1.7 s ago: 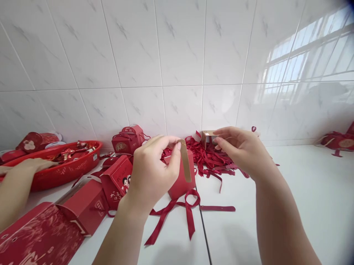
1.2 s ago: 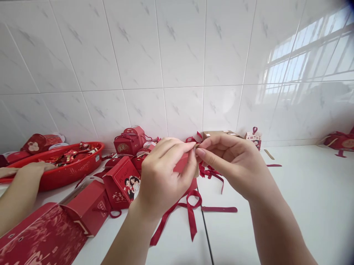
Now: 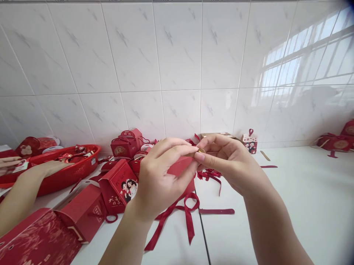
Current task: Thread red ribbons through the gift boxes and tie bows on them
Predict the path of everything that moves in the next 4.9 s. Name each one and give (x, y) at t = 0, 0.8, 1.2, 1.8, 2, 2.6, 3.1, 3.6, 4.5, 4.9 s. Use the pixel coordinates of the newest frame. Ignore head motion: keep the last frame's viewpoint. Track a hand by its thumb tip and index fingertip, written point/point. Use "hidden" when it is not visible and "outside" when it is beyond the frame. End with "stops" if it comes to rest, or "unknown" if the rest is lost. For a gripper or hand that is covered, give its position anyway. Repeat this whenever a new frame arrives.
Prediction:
gold handle strap: (198, 160) (182, 196) (184, 204) (174, 177) (180, 187) (166, 198) (168, 207) (172, 215) (191, 154) (129, 166)
plain red gift box: (181, 173) (181, 173) (181, 173) (177, 180) (178, 178) (184, 185) (186, 185) (190, 176) (213, 161) (189, 191)
left hand: (195, 158)/(200, 155) (197, 167)/(201, 177) (200, 167)/(201, 184) (173, 170)/(163, 154) (177, 168)/(169, 153) (175, 160)/(143, 113) (176, 155)/(178, 156) (181, 160)/(184, 159) (169, 161)/(170, 169) (87, 136)/(58, 125)
right hand: (197, 157)/(198, 153) (207, 178)/(200, 183) (207, 178)/(199, 192) (200, 166)/(186, 171) (208, 169)/(196, 173) (199, 172)/(204, 173) (196, 166)/(195, 166) (197, 164)/(197, 164) (217, 143)/(235, 147) (187, 191)/(204, 179)

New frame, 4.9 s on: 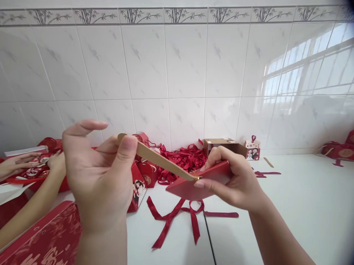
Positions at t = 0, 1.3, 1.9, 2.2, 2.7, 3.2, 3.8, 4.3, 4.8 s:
gold handle strap: (158, 159) (180, 185) (189, 193) (193, 183) (196, 182) (193, 173) (191, 169) (182, 150) (275, 131)
plain red gift box: (200, 183) (221, 178) (224, 176) (219, 163) (208, 157) (208, 167) (206, 179) (195, 204) (268, 149)
left hand: (134, 136)/(118, 128) (205, 179)/(222, 172) (207, 192)/(216, 180) (207, 176)/(213, 172) (202, 171)/(210, 169) (196, 171)/(208, 150) (194, 171)/(208, 168) (193, 164)/(199, 159) (193, 188)/(188, 170)
right hand: (198, 183)/(212, 174) (214, 186)/(230, 176) (218, 184)/(238, 175) (215, 175)/(232, 169) (212, 165)/(206, 161) (211, 167)/(211, 169) (204, 168)/(206, 171) (207, 171)/(203, 163) (304, 127)/(298, 123)

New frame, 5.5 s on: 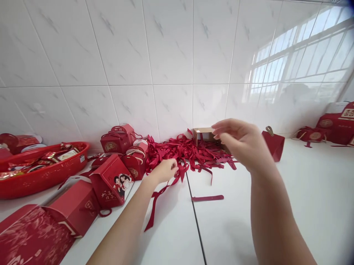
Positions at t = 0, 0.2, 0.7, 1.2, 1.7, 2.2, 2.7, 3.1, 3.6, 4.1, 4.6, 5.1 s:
red gift box with bride and groom picture: (113, 181) (113, 181) (112, 183) (111, 184) (157, 171) (177, 166) (177, 162) (138, 158) (124, 159) (124, 158) (139, 158) (140, 158)
short dark red handle strap: (208, 198) (208, 198) (208, 198) (208, 198) (208, 198) (208, 198) (208, 198) (208, 198) (199, 199) (194, 174) (184, 161) (182, 153)
red satin ribbon: (178, 172) (176, 166) (188, 156) (221, 152) (198, 182) (192, 197) stops
red satin ribbon: (157, 195) (160, 185) (144, 198) stops
left hand: (178, 170)/(177, 173) (177, 154)/(178, 159) (129, 159)/(129, 163) (119, 173)/(118, 157) (150, 156)/(141, 119) (169, 143)/(137, 106) (167, 137)/(165, 141) (137, 127)/(130, 131) (122, 125)/(114, 131) (122, 125)/(117, 131) (136, 126)/(132, 132) (138, 128)/(135, 132)
right hand: (222, 135)/(212, 130) (188, 157)/(180, 139) (228, 139)/(232, 158) (215, 131)/(217, 130) (203, 144)/(210, 147) (191, 135)/(198, 113) (195, 135)/(202, 135) (182, 166)/(187, 152) (196, 202)/(190, 199) (189, 160)/(188, 158) (183, 147)/(181, 141) (184, 139)/(182, 135)

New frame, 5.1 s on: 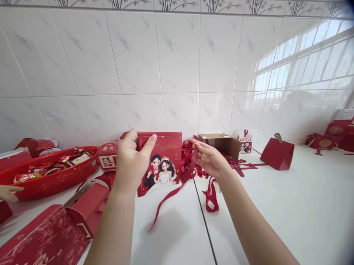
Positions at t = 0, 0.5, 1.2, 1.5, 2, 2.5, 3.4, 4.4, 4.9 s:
red gift box with bride and groom picture: (160, 163) (183, 165) (185, 166) (186, 166) (187, 164) (193, 161) (209, 163) (195, 192) (205, 182)
short dark red handle strap: (193, 158) (195, 166) (203, 173) (204, 171) (197, 171) (200, 166) (171, 158) (178, 179) (179, 185)
left hand: (157, 135)/(153, 138) (180, 151)/(181, 155) (182, 156)/(189, 156) (183, 155)/(189, 155) (177, 156)/(182, 152) (185, 164)/(198, 159) (179, 157)/(177, 158) (182, 161)/(185, 160) (187, 174)/(194, 171)
right hand: (195, 145)/(193, 141) (203, 154)/(193, 155) (205, 155)/(194, 158) (206, 153)/(198, 152) (207, 160)/(195, 165) (210, 157)/(202, 160) (214, 148)/(225, 147) (199, 199)/(215, 198) (204, 184)/(217, 184)

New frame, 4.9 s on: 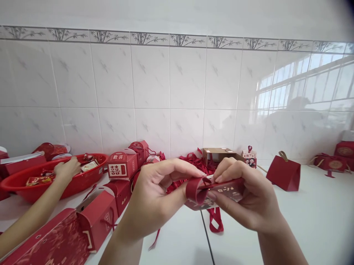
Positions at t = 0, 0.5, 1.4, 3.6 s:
red gift box with bride and groom picture: (213, 193) (214, 193) (210, 183) (249, 175)
short dark red handle strap: (194, 190) (193, 188) (198, 196) hidden
left hand: (200, 181)/(207, 179) (198, 181)/(207, 180) (199, 186)/(212, 179) (101, 169)/(94, 158)

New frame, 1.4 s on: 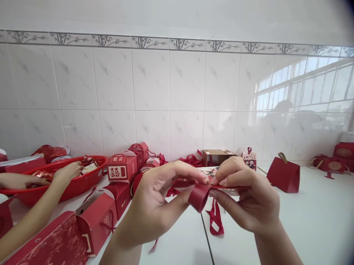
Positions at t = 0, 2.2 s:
red gift box with bride and groom picture: (210, 185) (248, 176)
left hand: (199, 188)/(212, 181) (102, 171)/(95, 161)

